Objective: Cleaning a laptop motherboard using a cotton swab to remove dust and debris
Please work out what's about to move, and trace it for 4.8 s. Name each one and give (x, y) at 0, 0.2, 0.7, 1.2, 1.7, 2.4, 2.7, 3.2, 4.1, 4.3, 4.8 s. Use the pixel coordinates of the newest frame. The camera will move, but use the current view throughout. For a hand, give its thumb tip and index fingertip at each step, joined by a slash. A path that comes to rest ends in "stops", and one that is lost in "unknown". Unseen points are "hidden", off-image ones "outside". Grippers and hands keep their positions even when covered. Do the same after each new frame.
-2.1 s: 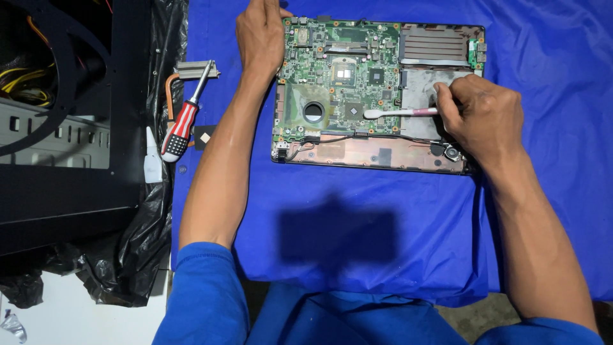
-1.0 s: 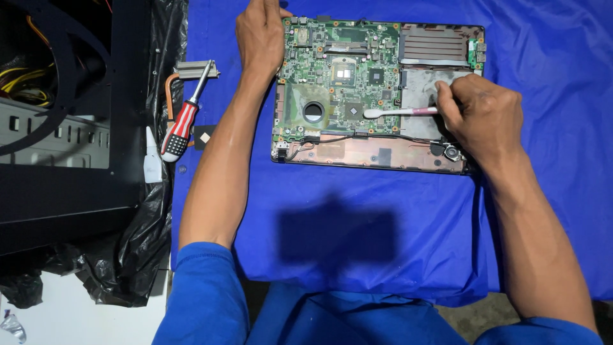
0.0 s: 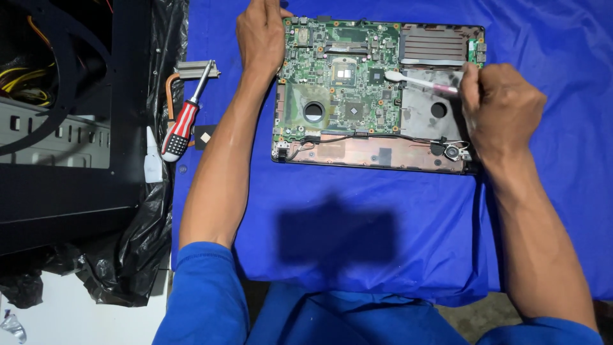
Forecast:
white and pink toothbrush: (433, 86) (406, 110) (470, 27) (387, 42) (347, 97) (329, 86) (284, 81) (303, 83) (271, 87) (276, 86) (271, 85)
left hand: outside/(281, 11) outside (289, 1)/outside (374, 75)/(387, 62) (332, 99)/(337, 94) (311, 95)/(319, 89) (274, 95)/(280, 83) (290, 96)/(297, 85) (259, 95)/(263, 79) stops
right hand: (467, 64)/(473, 94) (438, 83)/(456, 110) (476, 92)/(480, 62) (425, 124)/(432, 110) (497, 57)/(561, 10) (477, 65)/(494, 32) stops

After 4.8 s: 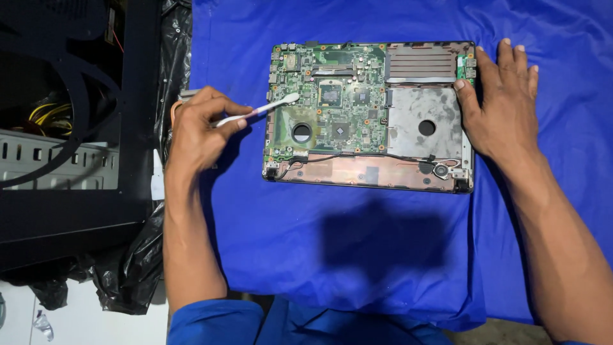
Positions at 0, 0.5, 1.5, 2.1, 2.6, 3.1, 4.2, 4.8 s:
white and pink toothbrush: (257, 111) (261, 135) (276, 142) (329, 127) (325, 117) (324, 140) (331, 123) (339, 70)
left hand: (246, 121)/(247, 108) (247, 142)/(249, 128) (268, 151)/(272, 135) (310, 137)/(320, 127) (315, 132)/(325, 123) (309, 147)/(318, 137) (322, 133)/(331, 124) (328, 78)/(334, 69)

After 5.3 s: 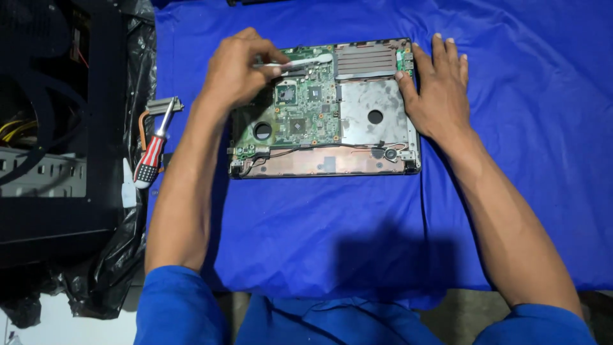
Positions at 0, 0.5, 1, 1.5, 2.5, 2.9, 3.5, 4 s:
white and pink toothbrush: (289, 63) (295, 85) (289, 111) (280, 111) (250, 135) (258, 138) stops
left hand: (284, 68)/(284, 61) (287, 85)/(288, 74) (273, 114)/(278, 103) (267, 124)/(272, 117) (240, 142)/(246, 127) (251, 147)/(257, 133) stops

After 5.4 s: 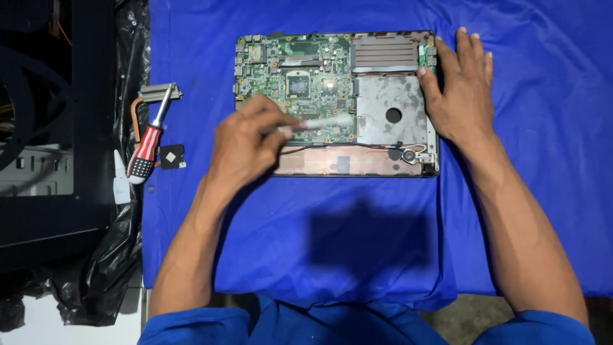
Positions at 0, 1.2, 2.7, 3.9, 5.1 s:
white and pink toothbrush: (306, 125) (387, 87) (371, 75) (324, 77) (278, 91)
left hand: (289, 129)/(300, 124) (251, 93)/(238, 60) (258, 95)/(244, 62) (247, 94)/(231, 61) (250, 93)/(234, 61)
right hand: (424, 69)/(439, 37) (399, 88)/(409, 88) (405, 104)/(373, 83) (332, 109)/(328, 78) (292, 113)/(282, 96)

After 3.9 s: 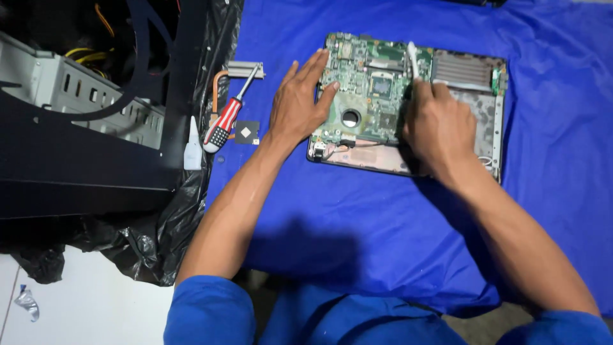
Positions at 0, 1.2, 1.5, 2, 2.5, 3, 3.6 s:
white and pink toothbrush: (417, 80) (374, 85) (398, 74) (365, 70) (351, 71) (379, 41) (359, 107)
right hand: (418, 111)/(419, 83) (384, 108)/(375, 91) (430, 93)/(399, 74) (372, 88)/(366, 64) (353, 91)/(353, 67) (413, 51)/(387, 37) (364, 138)/(362, 104)

